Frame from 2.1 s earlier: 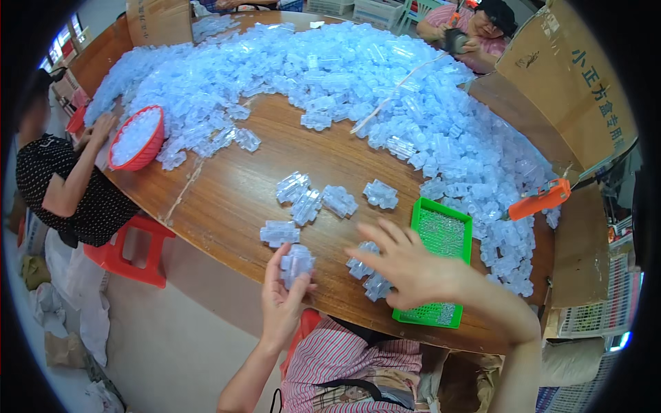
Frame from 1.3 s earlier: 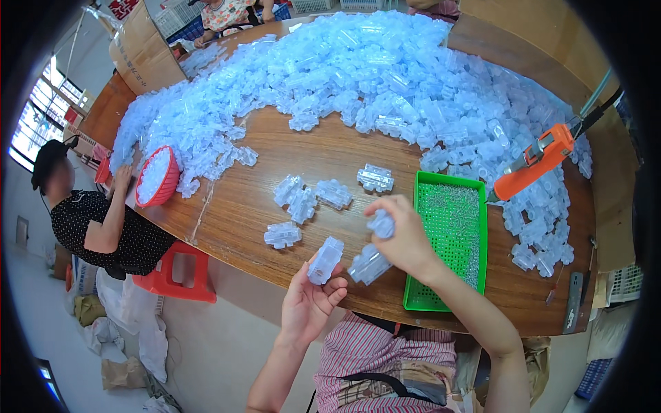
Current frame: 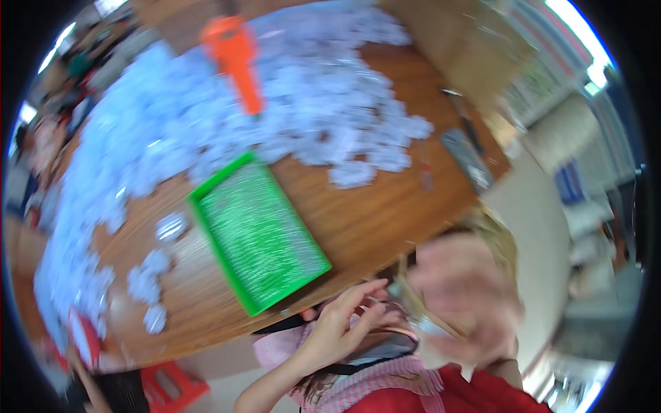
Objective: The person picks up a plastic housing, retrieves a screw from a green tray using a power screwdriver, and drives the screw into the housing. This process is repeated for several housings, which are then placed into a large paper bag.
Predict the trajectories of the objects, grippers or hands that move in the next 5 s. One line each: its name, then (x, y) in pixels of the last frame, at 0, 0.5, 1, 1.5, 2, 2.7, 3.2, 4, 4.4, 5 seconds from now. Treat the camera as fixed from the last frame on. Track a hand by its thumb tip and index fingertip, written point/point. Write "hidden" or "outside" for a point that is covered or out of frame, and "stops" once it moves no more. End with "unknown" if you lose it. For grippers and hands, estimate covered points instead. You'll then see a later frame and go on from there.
orange power screwdriver: (237, 62) (237, 62) (237, 62) (237, 62) (239, 76) (267, 285) (273, 280) (276, 335) (271, 338) (264, 301)
clear plastic housing: (171, 227) (171, 227) (178, 239) (228, 304) (292, 333) (307, 321) (304, 323) (305, 320) (307, 320) (307, 327)
left hand: (380, 312)/(381, 280) (159, 272)/(144, 254) (187, 252)/(165, 230) (236, 317)/(195, 278) (288, 338)/(291, 319) (307, 325)/(313, 315) (304, 326)/(309, 315) (304, 325)/(312, 315) (306, 325)/(310, 315) (302, 329)/(310, 317)
right hand: (420, 345)/(419, 311) outside (303, 246)/(284, 223) (247, 301)/(234, 274) (215, 80)/(218, 52) (274, 311)/(240, 282) (285, 300)/(243, 277) (298, 390)/(248, 333) (269, 382)/(253, 334) (285, 341)/(234, 295)

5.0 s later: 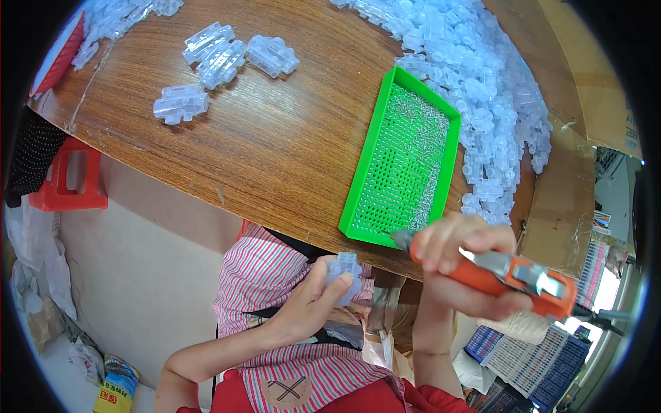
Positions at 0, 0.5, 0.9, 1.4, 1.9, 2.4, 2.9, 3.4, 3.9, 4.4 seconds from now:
orange power screwdriver: (491, 274) (469, 251) (468, 253) (467, 253) (462, 303) (438, 320) (475, 262) (469, 257) (480, 300) (449, 304)
left hand: (347, 277)/(351, 268) (345, 281)/(340, 262) stops
right hand: (528, 326)/(475, 244) (500, 292)/(438, 219) (500, 297)/(440, 222) (501, 302)/(439, 229) (481, 365)/(429, 286) (435, 379)/(395, 298) (510, 312)/(451, 234) (497, 311)/(442, 233) (520, 366)/(476, 285) (457, 365)/(414, 284)

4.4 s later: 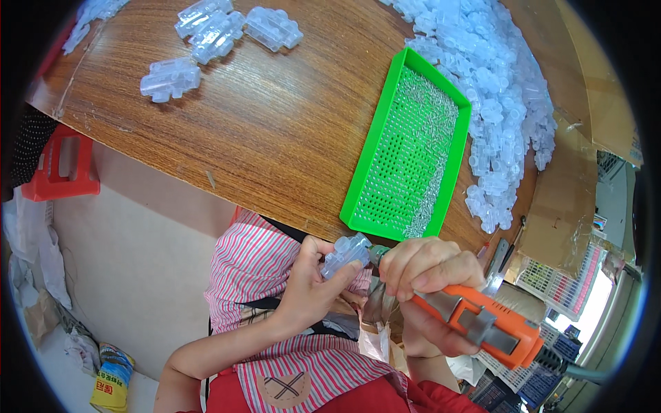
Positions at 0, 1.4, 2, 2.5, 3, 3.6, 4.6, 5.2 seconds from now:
orange power screwdriver: (465, 314) (505, 255) (489, 257) (495, 315) (468, 313) (488, 264) (485, 307) (473, 307)
clear plastic housing: (346, 255) (313, 126) stops
clear plastic housing: (273, 29) (315, 67) (345, 271) (343, 261) (347, 257) (341, 264) (348, 251) (350, 248)
left hand: (355, 265)/(337, 251) (316, 99)/(314, 55) (346, 275)/(354, 268) (345, 267)/(351, 258) (348, 266)/(351, 258) (339, 272)/(341, 256) (349, 261)/(341, 249) (354, 262)/(345, 249)
right hand: (463, 373)/(423, 286) (528, 279)/(468, 212) (516, 288)/(457, 220) (522, 376)/(483, 301) (471, 373)/(425, 287) (520, 309)/(464, 228) (516, 372)/(480, 291) (476, 369)/(424, 277)

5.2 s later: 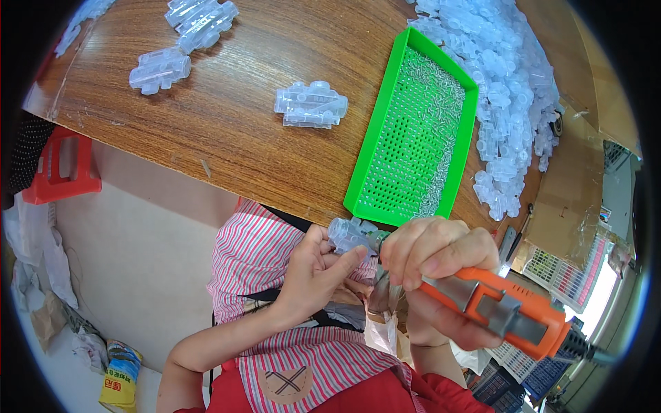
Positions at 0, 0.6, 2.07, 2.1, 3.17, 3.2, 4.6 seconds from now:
orange power screwdriver: (485, 300) (506, 262) (490, 298) (485, 297) (544, 271) (544, 272) (503, 218)
clear plastic housing: (353, 236) (348, 246) (347, 242) (346, 241) (305, 53) (316, 58) (343, 74)
clear plastic housing: (207, 27) (207, 27) (207, 27) (207, 27) (207, 27) (207, 27) (345, 255)
left hand: (358, 251)/(348, 238) (348, 256)/(336, 235) (354, 251)/(336, 239) (354, 251)/(336, 239) (309, 60)/(281, 40) (316, 61)/(287, 42) (343, 261)/(350, 255)
right hand: (487, 367)/(433, 268) (537, 317)/(483, 219) (503, 366)/(465, 274) (499, 362)/(460, 271) (566, 309)/(529, 232) (566, 310)/(529, 232) (541, 251)/(478, 171)

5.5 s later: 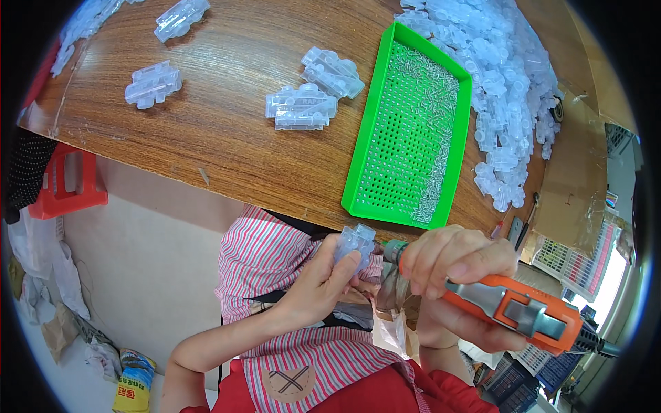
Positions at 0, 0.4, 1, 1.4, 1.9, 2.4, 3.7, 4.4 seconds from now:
orange power screwdriver: (492, 298) (474, 309) (496, 220) (494, 220) (485, 296) (461, 315) (490, 232) (486, 289)
clear plastic housing: (354, 247) (355, 246) (349, 252) (346, 245) (347, 237) (347, 234) (344, 241) (346, 240)
left hand: (355, 258)/(356, 250) (355, 253)/(356, 244) (345, 265)/(343, 248) (350, 258)/(339, 237) (355, 250)/(344, 228) (353, 248)/(341, 232) (356, 249)/(337, 235) (356, 249)/(338, 238)
right hand: (511, 366)/(463, 274) (471, 372)/(429, 280) (535, 263)/(459, 172) (534, 274)/(461, 176) (504, 370)/(448, 269) (450, 383)/(407, 281) (525, 293)/(452, 190) (503, 362)/(459, 262)

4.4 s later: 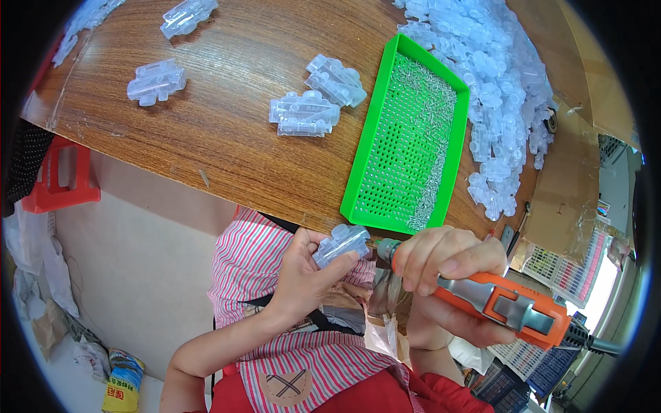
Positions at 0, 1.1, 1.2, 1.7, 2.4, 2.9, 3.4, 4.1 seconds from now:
orange power screwdriver: (481, 294) (540, 249) (540, 249) (541, 243) (499, 220) (498, 220) (506, 308) (478, 309)
clear plastic housing: (342, 246) (282, 61) (293, 71) (278, 68) stops
clear plastic housing: (188, 15) (188, 15) (188, 15) (192, 6) (347, 259) (346, 252) stops
left hand: (352, 254)/(334, 243) (283, 64)/(260, 48) (295, 65)/(273, 50) (210, 24)/(178, 4) (351, 265)/(360, 253) (346, 259)/(352, 249) (349, 256)/(351, 257) (351, 258)/(352, 256)
right hand: (498, 363)/(457, 268) (566, 277)/(524, 205) (566, 279)/(526, 209) (569, 275)/(518, 195) (535, 259)/(478, 176) (535, 258)/(475, 179) (529, 375)/(498, 287) (477, 366)/(436, 282)

